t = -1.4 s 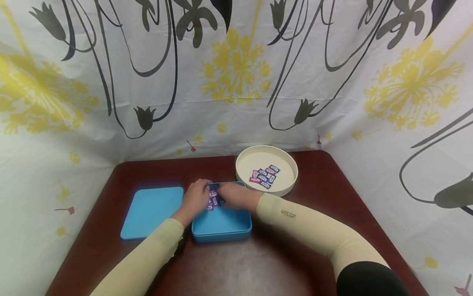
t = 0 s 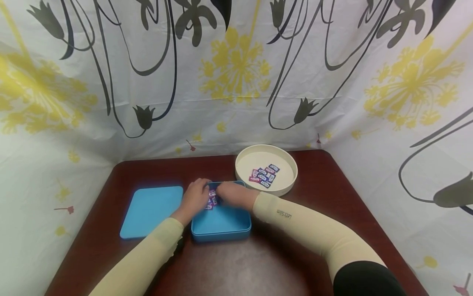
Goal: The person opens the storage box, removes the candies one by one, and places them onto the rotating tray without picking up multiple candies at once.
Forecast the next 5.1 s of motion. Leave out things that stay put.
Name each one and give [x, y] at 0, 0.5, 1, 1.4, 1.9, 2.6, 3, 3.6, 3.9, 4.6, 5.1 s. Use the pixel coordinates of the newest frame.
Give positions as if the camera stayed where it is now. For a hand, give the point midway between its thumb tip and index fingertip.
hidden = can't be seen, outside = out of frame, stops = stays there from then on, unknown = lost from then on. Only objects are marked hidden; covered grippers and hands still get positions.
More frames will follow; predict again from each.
blue wrapped candy: [220, 200] [219, 199] [220, 199] [220, 200] [222, 197] [228, 190] [241, 182] [268, 174] [275, 171] [281, 171] [280, 173]
right hand: [223, 201] [223, 202] [224, 203] [224, 203] [226, 200] [230, 193] [244, 185] [271, 178] [279, 174] [285, 171] [284, 174]

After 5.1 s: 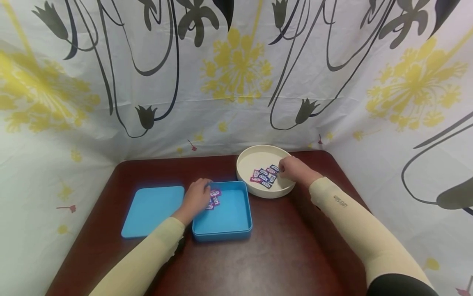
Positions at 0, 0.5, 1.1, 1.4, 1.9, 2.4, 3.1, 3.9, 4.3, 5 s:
right hand: [285, 175] [286, 177] [286, 178] [285, 177] [277, 175] [260, 177] [226, 195] [217, 201] stops

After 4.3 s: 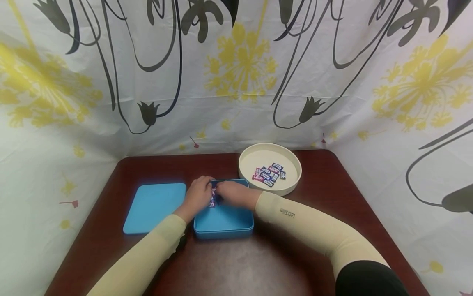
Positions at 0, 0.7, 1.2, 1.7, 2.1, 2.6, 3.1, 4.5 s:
pink wrapped candy: hidden [217, 198] [217, 197] [220, 196] [224, 195] [231, 191] [252, 182] [281, 175]
right hand: [220, 200] [221, 201] [222, 205] [225, 204] [228, 200] [233, 195] [254, 184] [286, 177]

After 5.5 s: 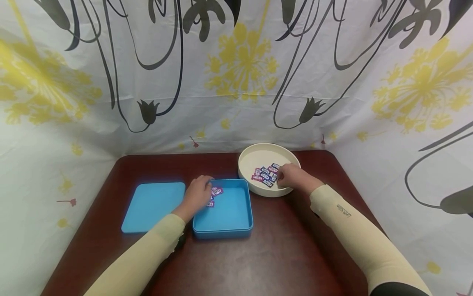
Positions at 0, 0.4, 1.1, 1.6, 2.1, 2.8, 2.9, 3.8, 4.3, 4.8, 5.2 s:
right hand: [283, 183] [282, 183] [277, 176] [237, 184] [221, 192] [218, 195] [218, 195] [220, 198] [222, 200] [223, 201] [229, 193]

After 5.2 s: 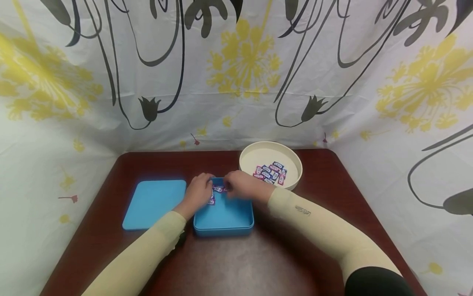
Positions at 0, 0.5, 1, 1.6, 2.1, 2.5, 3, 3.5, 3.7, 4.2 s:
pink wrapped candy: [224, 187] [237, 179] [250, 169] [254, 160] [257, 156] [261, 156] [263, 160] [265, 162] [265, 162] hidden
right hand: [230, 192] [241, 182] [255, 172] [260, 163] [263, 159] [267, 159] [270, 163] [270, 164] [270, 164] [266, 163]

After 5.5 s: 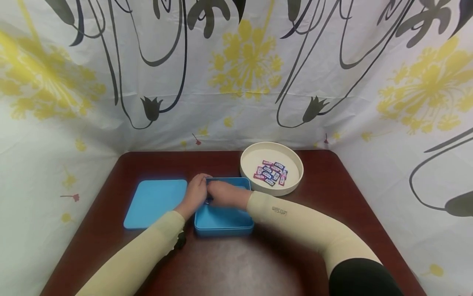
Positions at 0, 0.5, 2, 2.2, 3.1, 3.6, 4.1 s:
pink wrapped candy: hidden hidden [214, 196] [221, 192] [257, 175] [274, 167] [275, 160]
right hand: [212, 200] [212, 202] [219, 199] [225, 194] [263, 177] [278, 168] [281, 162]

